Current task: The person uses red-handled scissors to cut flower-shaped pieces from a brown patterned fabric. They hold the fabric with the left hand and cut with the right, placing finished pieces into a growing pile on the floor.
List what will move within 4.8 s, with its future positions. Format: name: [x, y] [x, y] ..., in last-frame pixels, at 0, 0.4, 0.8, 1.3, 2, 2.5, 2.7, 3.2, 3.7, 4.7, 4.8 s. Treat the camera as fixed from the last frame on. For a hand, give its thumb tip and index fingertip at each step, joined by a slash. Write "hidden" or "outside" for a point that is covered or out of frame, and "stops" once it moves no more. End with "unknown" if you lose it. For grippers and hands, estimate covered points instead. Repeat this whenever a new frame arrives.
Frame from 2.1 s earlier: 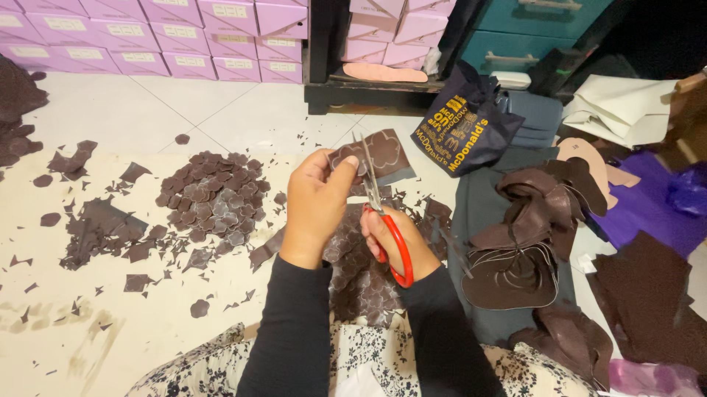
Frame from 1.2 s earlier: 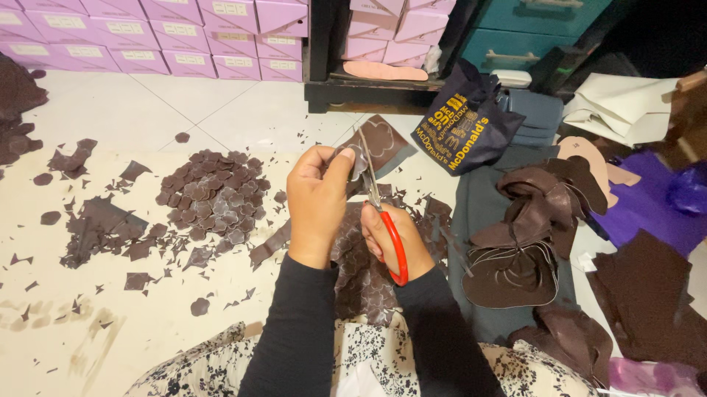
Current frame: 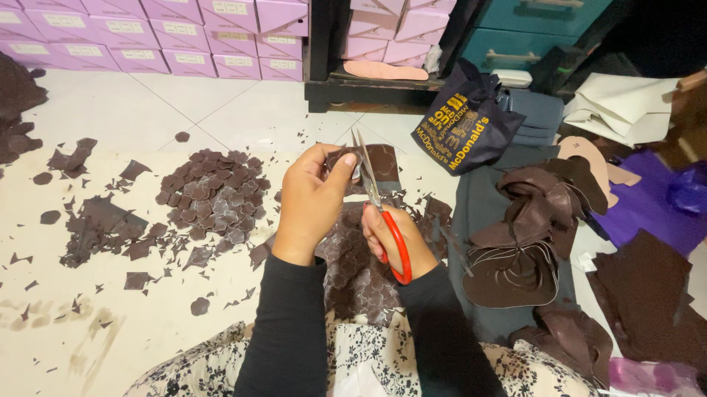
brown fabric piece with flower outlines: [372, 167] [372, 166] [372, 164] [372, 164] [369, 173] [362, 172] [364, 179] [363, 180] [368, 178] stops
left hand: [350, 157]/[352, 159] [351, 156]/[353, 157] [342, 148]/[347, 152] [345, 148]/[349, 151] [348, 152]/[349, 156] [327, 139]/[336, 145] [337, 145]/[343, 154] [338, 147]/[338, 161] [337, 144]/[344, 157] [348, 153]/[349, 164] [347, 153]/[347, 165]

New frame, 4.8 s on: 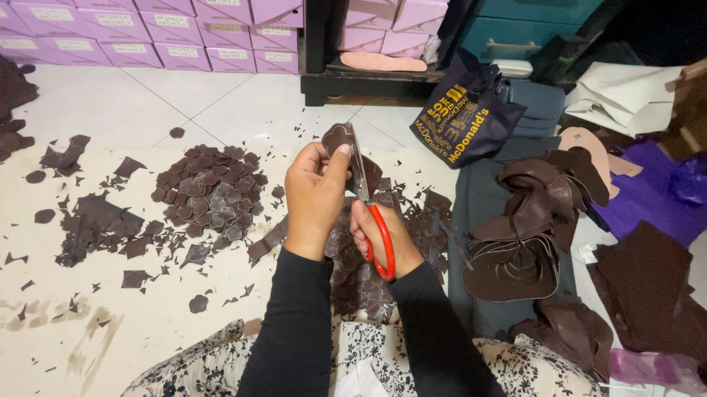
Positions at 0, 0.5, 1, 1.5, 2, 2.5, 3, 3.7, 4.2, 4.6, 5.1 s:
red-handled scissors: [367, 201] [363, 203] [362, 206] [365, 203] [370, 202] [366, 201] [367, 203] [373, 199] [381, 197] [367, 202] [367, 202]
right hand: [358, 203]/[358, 230] [350, 210]/[354, 228] [344, 217]/[353, 232] [358, 204]/[355, 231] [363, 202]/[361, 229] [359, 205]/[357, 229] [361, 204]/[359, 231] [364, 202]/[366, 231] [374, 199]/[365, 223] [358, 211]/[356, 230] [357, 209]/[359, 231]

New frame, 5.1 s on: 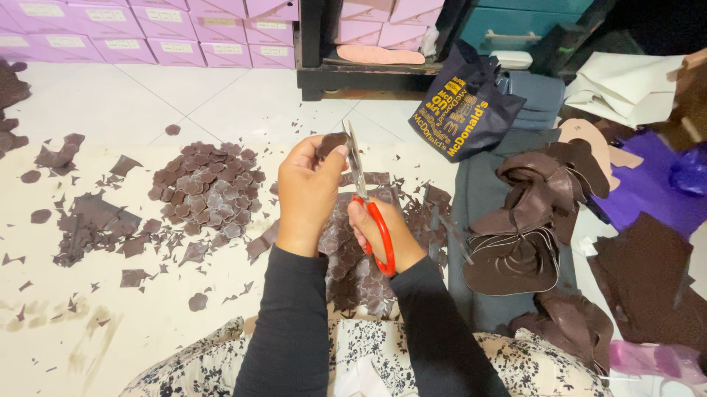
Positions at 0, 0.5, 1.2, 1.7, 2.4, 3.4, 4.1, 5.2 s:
right hand: [353, 204]/[356, 226] [352, 204]/[354, 225] [344, 207]/[353, 225] [346, 203]/[350, 218] [339, 214]/[350, 223] [337, 226]/[344, 224] stops

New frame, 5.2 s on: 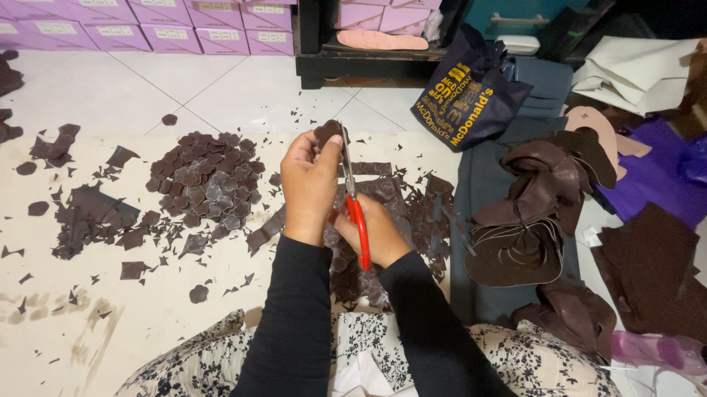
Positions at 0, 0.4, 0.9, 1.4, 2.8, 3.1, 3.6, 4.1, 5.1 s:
red-handled scissors: [352, 193] [358, 191] [358, 193] [359, 192] [367, 185] [373, 188] [369, 188] [366, 194] [398, 216]
brown flower-shaped cutout: [329, 133] [333, 132] [338, 133] [336, 132] [342, 134] [350, 139] [344, 142] [333, 147] [242, 150]
left hand: [336, 138]/[336, 140] [334, 136]/[337, 139] [340, 138]/[341, 135] [339, 136]/[338, 134] [346, 138]/[342, 138] [354, 143]/[349, 145] [345, 140]/[342, 140] [332, 144]/[335, 142] [237, 141]/[214, 154]
right hand: [335, 219]/[342, 217] [343, 199]/[348, 221] [345, 201]/[349, 222] [353, 193]/[351, 221] [364, 194]/[360, 215] [365, 190]/[364, 215] [361, 189]/[363, 216] [357, 196]/[364, 219] [394, 189]/[383, 216]

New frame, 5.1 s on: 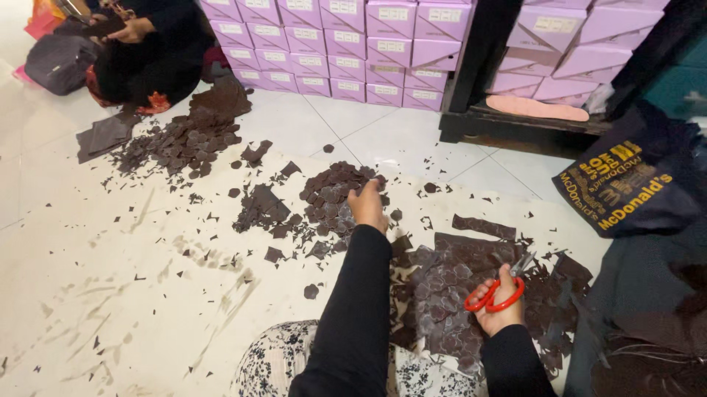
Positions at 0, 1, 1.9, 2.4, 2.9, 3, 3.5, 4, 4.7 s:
red-handled scissors: [507, 281] [645, 310] outside [698, 319] outside outside [702, 330] [701, 332] [561, 291]
brown fabric piece with flower outlines: hidden hidden hidden hidden hidden hidden hidden [423, 279] [474, 211]
short brown fabric strip: [400, 247] [400, 247] [435, 221] [483, 232] [487, 250] hidden hidden hidden hidden
left hand: [374, 175]/[354, 181] [415, 323]/[399, 308] [384, 269]/[375, 258] [427, 284]/[420, 269] [435, 300]/[420, 274] [434, 303]/[421, 268] [428, 297]/[418, 292] [431, 295]/[431, 272] [466, 209]/[459, 208]
right hand: [509, 252]/[490, 276] [619, 307]/[610, 327] [672, 340]/[651, 360] [650, 312]/[636, 335] [671, 327]/[649, 346] [672, 332]/[650, 355] [655, 324]/[641, 359] [656, 328]/[641, 361] [542, 306]/[570, 325]

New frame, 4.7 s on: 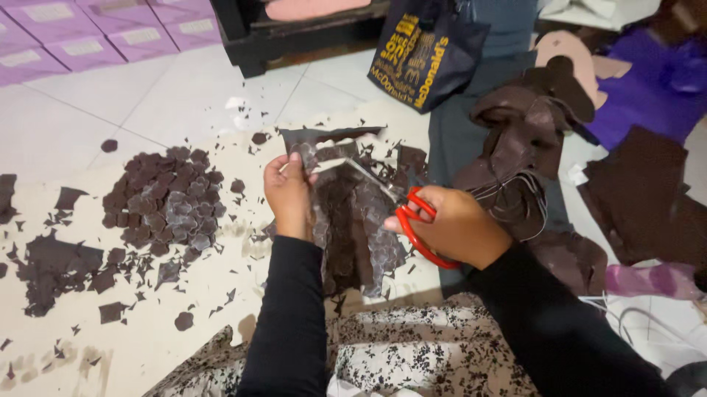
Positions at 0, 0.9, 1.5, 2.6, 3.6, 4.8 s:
red-handled scissors: [400, 201] [418, 198] [416, 202] [423, 205] stops
brown fabric piece with flower outlines: [304, 150] [368, 133] [372, 138] [375, 139] [378, 148] [369, 148]
left hand: [295, 152]/[289, 153] [362, 144]/[353, 139] [369, 151]/[361, 147] [371, 149]/[361, 148] [385, 156]/[369, 167] [369, 154]/[357, 157]
right hand: [390, 225]/[418, 226] [414, 219]/[407, 224] [409, 217]/[410, 230] [411, 217]/[423, 238] [411, 212]/[411, 234] [411, 217]/[421, 243]

